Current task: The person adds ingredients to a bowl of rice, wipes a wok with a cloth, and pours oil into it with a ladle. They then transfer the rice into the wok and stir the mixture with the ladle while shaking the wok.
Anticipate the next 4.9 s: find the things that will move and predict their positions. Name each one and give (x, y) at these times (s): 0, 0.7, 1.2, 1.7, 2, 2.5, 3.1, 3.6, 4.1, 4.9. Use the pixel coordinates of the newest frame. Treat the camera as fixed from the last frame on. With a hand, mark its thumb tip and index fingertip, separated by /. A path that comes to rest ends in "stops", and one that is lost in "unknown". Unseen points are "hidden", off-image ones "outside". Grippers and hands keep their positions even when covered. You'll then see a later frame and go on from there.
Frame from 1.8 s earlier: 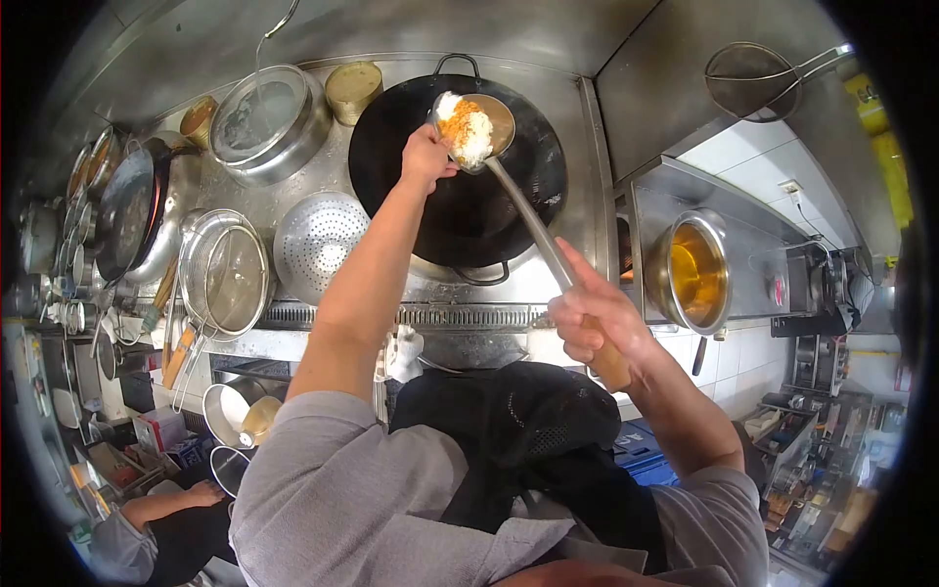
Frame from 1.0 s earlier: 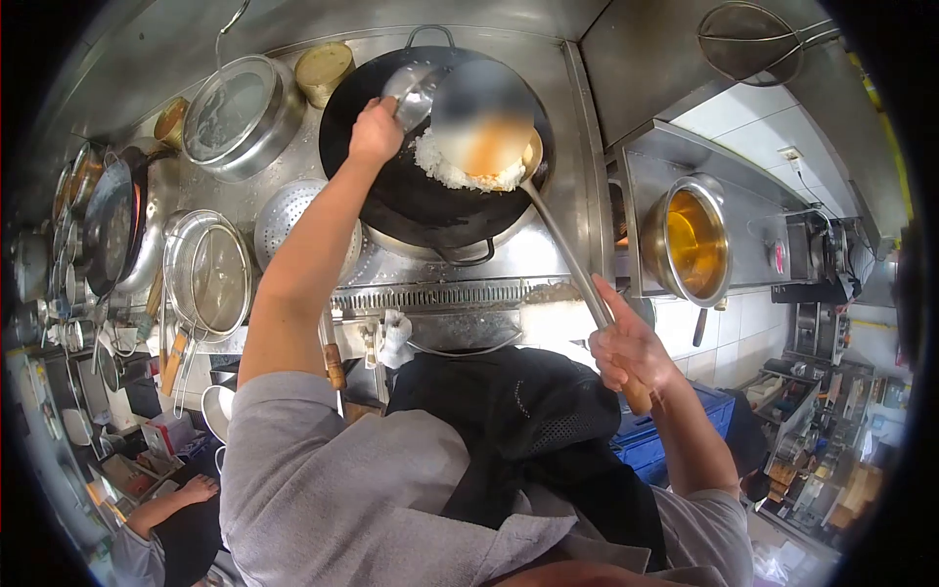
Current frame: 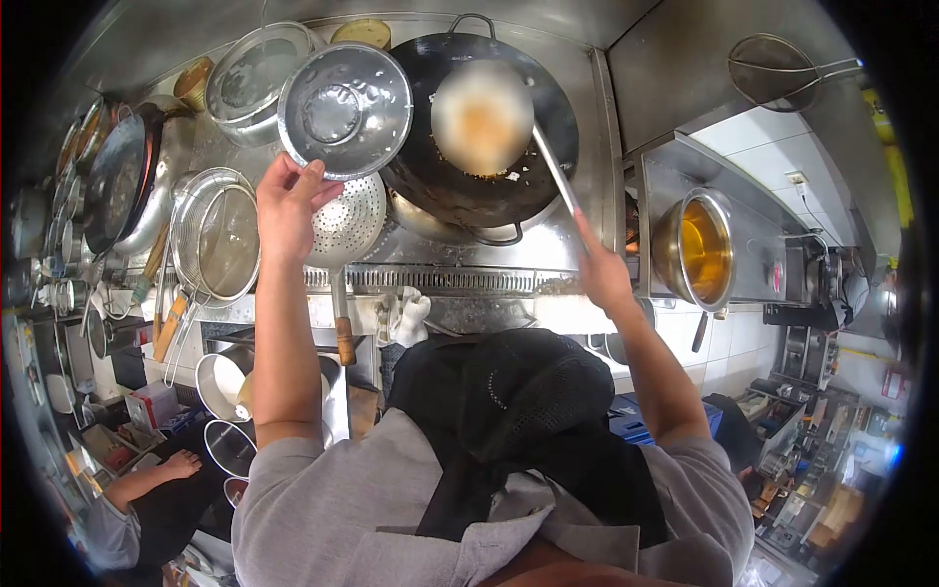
small steel bowl: (345, 112) (383, 172) (452, 371) outside outside outside hidden hidden hidden hidden
long steel ladle with wooden handle: (550, 161) (568, 143) (568, 158) (547, 150) (548, 157) (551, 171) (554, 190) (596, 195) (554, 180) (580, 215)
white rice with orange seasoning: (481, 123) (481, 123) (481, 123) (481, 123) (481, 123) (481, 123) (481, 123) (507, 142) (499, 130) (508, 133)
left hand: (317, 160)/(312, 168) (348, 221)/(347, 229) (412, 391)/(412, 398) outside outside outside (395, 479)/(389, 474) (433, 326)/(409, 312) (399, 390)/(398, 388) (417, 319)/(404, 292)
right hand: (587, 255)/(582, 205) (605, 246)/(605, 196) (615, 226)/(598, 186) (582, 201)/(572, 165) (549, 281)/(534, 241) (551, 370)/(543, 332) (550, 242)/(551, 197) (631, 293)/(632, 244) (595, 258)/(585, 212) (618, 303)/(608, 256)

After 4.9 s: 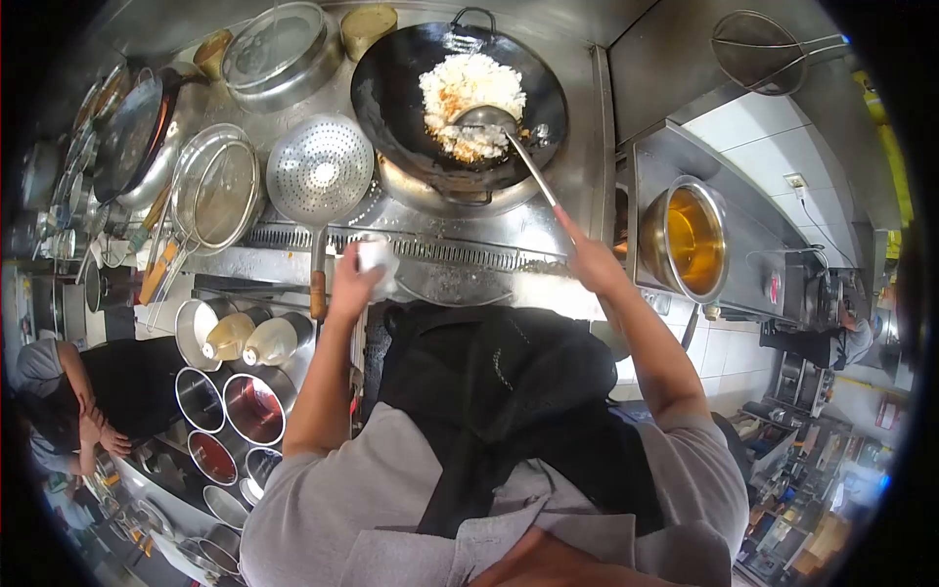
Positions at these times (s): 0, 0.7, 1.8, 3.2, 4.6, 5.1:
long steel ladle with wooden handle: (533, 169) (518, 114) (541, 146) (500, 125) (523, 161) (538, 135)
crumpled white cloth: (376, 260) (459, 200) (444, 192) stops
left hand: (380, 266)/(370, 241) (467, 177)/(468, 184) (453, 176)/(454, 186) (448, 175)/(450, 186) (444, 176)/(447, 195) (445, 172)/(448, 188)
right hand: (576, 254)/(563, 208) (562, 186)/(540, 141) (580, 221)/(568, 172) (556, 194)/(532, 143) (563, 237)/(552, 183) (577, 233)/(570, 174)

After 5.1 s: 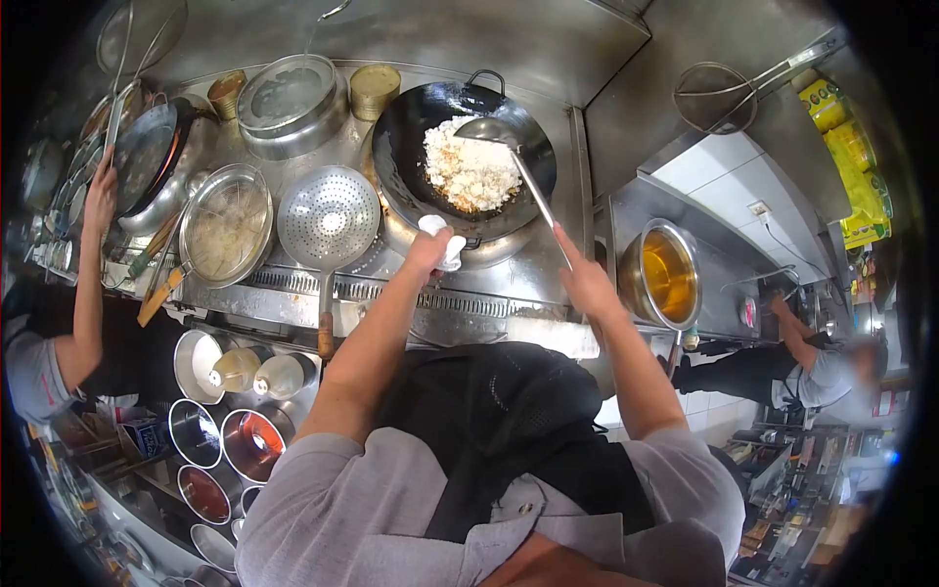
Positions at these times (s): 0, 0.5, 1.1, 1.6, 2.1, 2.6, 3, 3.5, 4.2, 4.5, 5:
long steel ladle with wooden handle: (534, 188) (534, 170) (525, 219) (530, 225) (560, 221) (519, 216) (526, 240) (545, 210) (507, 207) (482, 281) (449, 300)
black two-handled wok: (464, 161) (464, 161) (465, 192) (469, 192) (468, 188) (470, 186) (474, 169) (466, 160) (472, 162) (439, 199) (413, 215)
crumpled white cloth: (443, 242) (445, 241) (429, 295) (431, 299) (431, 292) (434, 292) (450, 251) (443, 238) (437, 239) (388, 305) (364, 328)
white rice with orange seasoning: (471, 164) (473, 161) (483, 191) (487, 161) (479, 164) (480, 151) (467, 179) (463, 169) (463, 172) (435, 209) (413, 225)
left hand: (451, 223)/(452, 237) (456, 221)/(455, 230) (436, 285)/(441, 281) (443, 290)/(441, 284) (442, 284)/(441, 274) (445, 285)/(446, 278) (460, 240)/(459, 240) (453, 228)/(451, 225) (446, 226)/(445, 224) (397, 296)/(394, 292) (373, 319)/(370, 319)
right hand: (568, 270)/(561, 220) (532, 207)/(541, 170) (569, 294)/(550, 248) (579, 309)/(556, 263) (604, 304)/(586, 255) (566, 289)/(547, 246) (573, 307)/(557, 262) (583, 290)/(577, 241) (521, 263)/(523, 228) (546, 353)/(535, 373) (500, 343)/(497, 344)

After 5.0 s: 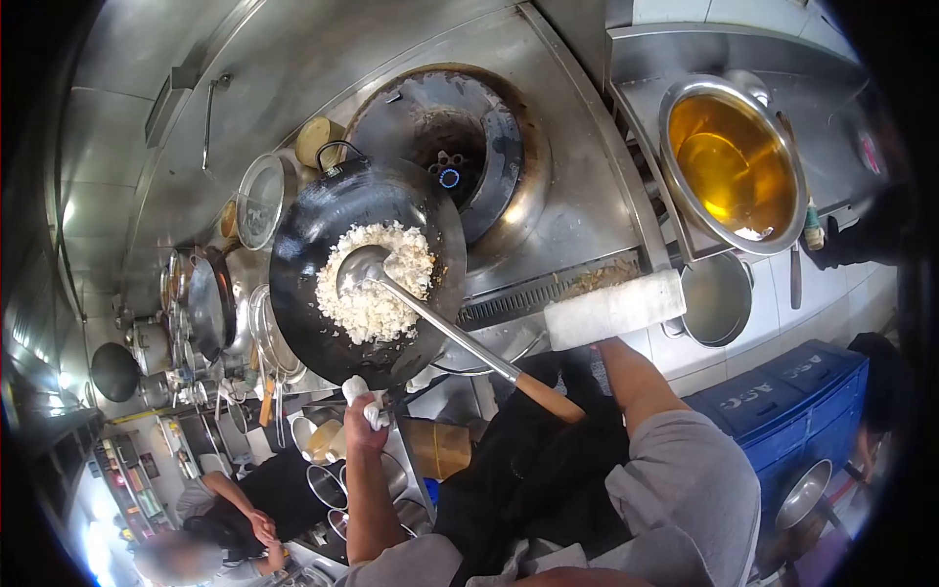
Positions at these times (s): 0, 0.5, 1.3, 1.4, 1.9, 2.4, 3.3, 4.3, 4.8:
long steel ladle with wooden handle: (452, 330) (448, 329) (449, 328) (448, 328) (450, 327) (448, 326) (449, 325) (425, 170) (439, 245)
black two-handled wok: (368, 273) (367, 272) (367, 274) (367, 275) (366, 274) (366, 273) (366, 274) (372, 197) (369, 195)
crumpled white cloth: (365, 402) (370, 403) (370, 404) (369, 404) (367, 403) (366, 403) (365, 402) (398, 285) (411, 280)
white rice with orange seasoning: (374, 282) (376, 283) (376, 283) (376, 283) (376, 283) (375, 282) (375, 284) (376, 210) (368, 231)
left hand: (369, 392)/(371, 390) (371, 391)/(375, 388) (370, 390)/(373, 390) (368, 391)/(372, 390) (367, 390)/(373, 389) (367, 391)/(372, 390) (365, 391)/(368, 389) (395, 272)/(395, 268) (409, 265)/(415, 265)
right hand: (579, 315)/(580, 315) (579, 317)/(580, 317) (579, 318)/(581, 318) (579, 317)/(581, 317) (578, 319)/(580, 319) (579, 320)/(582, 320) (583, 321)/(586, 321) (514, 239)/(479, 178) (556, 326)/(494, 272)

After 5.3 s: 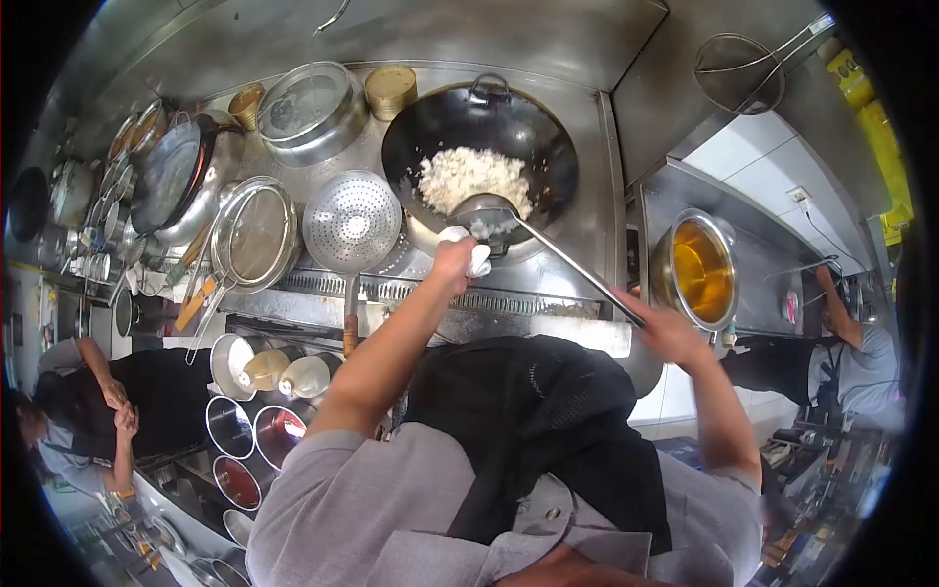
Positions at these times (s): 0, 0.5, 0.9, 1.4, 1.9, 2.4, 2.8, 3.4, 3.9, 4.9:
long steel ladle with wooden handle: (560, 257) (541, 194) (510, 103) (533, 89) (554, 81) (528, 89) (497, 86) (469, 97) (552, 108) (494, 97)
black two-handled wok: (480, 164) (477, 170) (475, 168) (458, 205) (455, 213) (463, 189) (473, 151) stops
crumpled white cloth: (467, 249) (465, 252) (461, 251) (436, 324) (428, 330) (444, 290) (459, 239) stops
white rice with orange seasoning: (472, 182) (465, 167) (466, 168) (450, 167) (445, 169) (464, 159) (467, 145) (466, 140) (475, 125) (478, 132)
left hand: (476, 239)/(477, 240) (471, 236)/(473, 237) (467, 240)/(468, 237) (446, 317)/(439, 299) (438, 321)/(431, 301) (453, 282)/(451, 267) (464, 228)/(463, 223) (464, 223)/(460, 223) (465, 226)/(465, 226) (459, 227)/(457, 224)
right hand: (641, 327)/(616, 281) (666, 231)/(608, 250) (526, 18)/(526, 37) outside/(587, 5) outside outside (475, 11)/(490, 24) (440, 73)/(461, 86) (559, 41)/(563, 52) (474, 75)/(493, 88)

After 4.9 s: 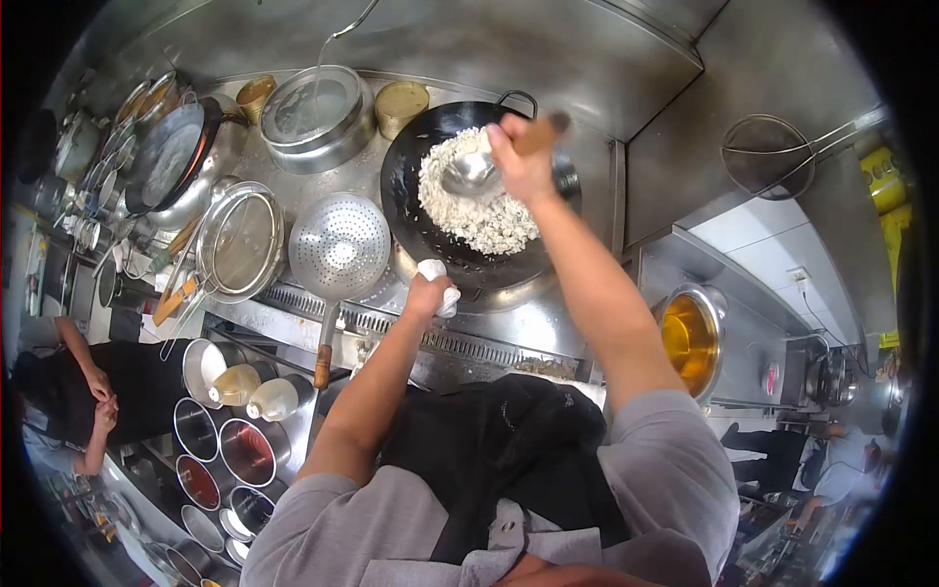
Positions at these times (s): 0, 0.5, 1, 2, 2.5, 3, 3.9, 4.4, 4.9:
long steel ladle with wooden handle: (503, 156) (570, 121) (514, 139) (529, 191) (521, 186) (541, 169) (508, 184) (506, 171) (498, 169)
black two-handled wok: (480, 195) (473, 195) (458, 198) (451, 241) (435, 265) (439, 279) (450, 215) (457, 223) (457, 223)
crumpled white cloth: (439, 286) (438, 285) (439, 286) (435, 318) (416, 348) (408, 363) (427, 297) (337, 392) (356, 380)
white rice with orange seasoning: (480, 192) (473, 191) (463, 203) (464, 221) (451, 232) (469, 228) (454, 220) (446, 233) (467, 223)
left hand: (446, 279)/(445, 274) (445, 274)/(444, 270) (446, 275)/(443, 270) (443, 312)/(443, 304) (423, 342)/(424, 332) (421, 360)/(420, 346) (431, 278)/(435, 281) (344, 376)/(342, 363) (362, 367)/(366, 360)
right hand: (486, 127)/(505, 144) (593, 54)/(598, 73) (510, 91)/(525, 115) (570, 112)/(577, 126) (561, 95)/(569, 111) (586, 53)/(593, 74) (535, 99)/(543, 110) (492, 99)/(518, 123) (486, 105)/(498, 127)

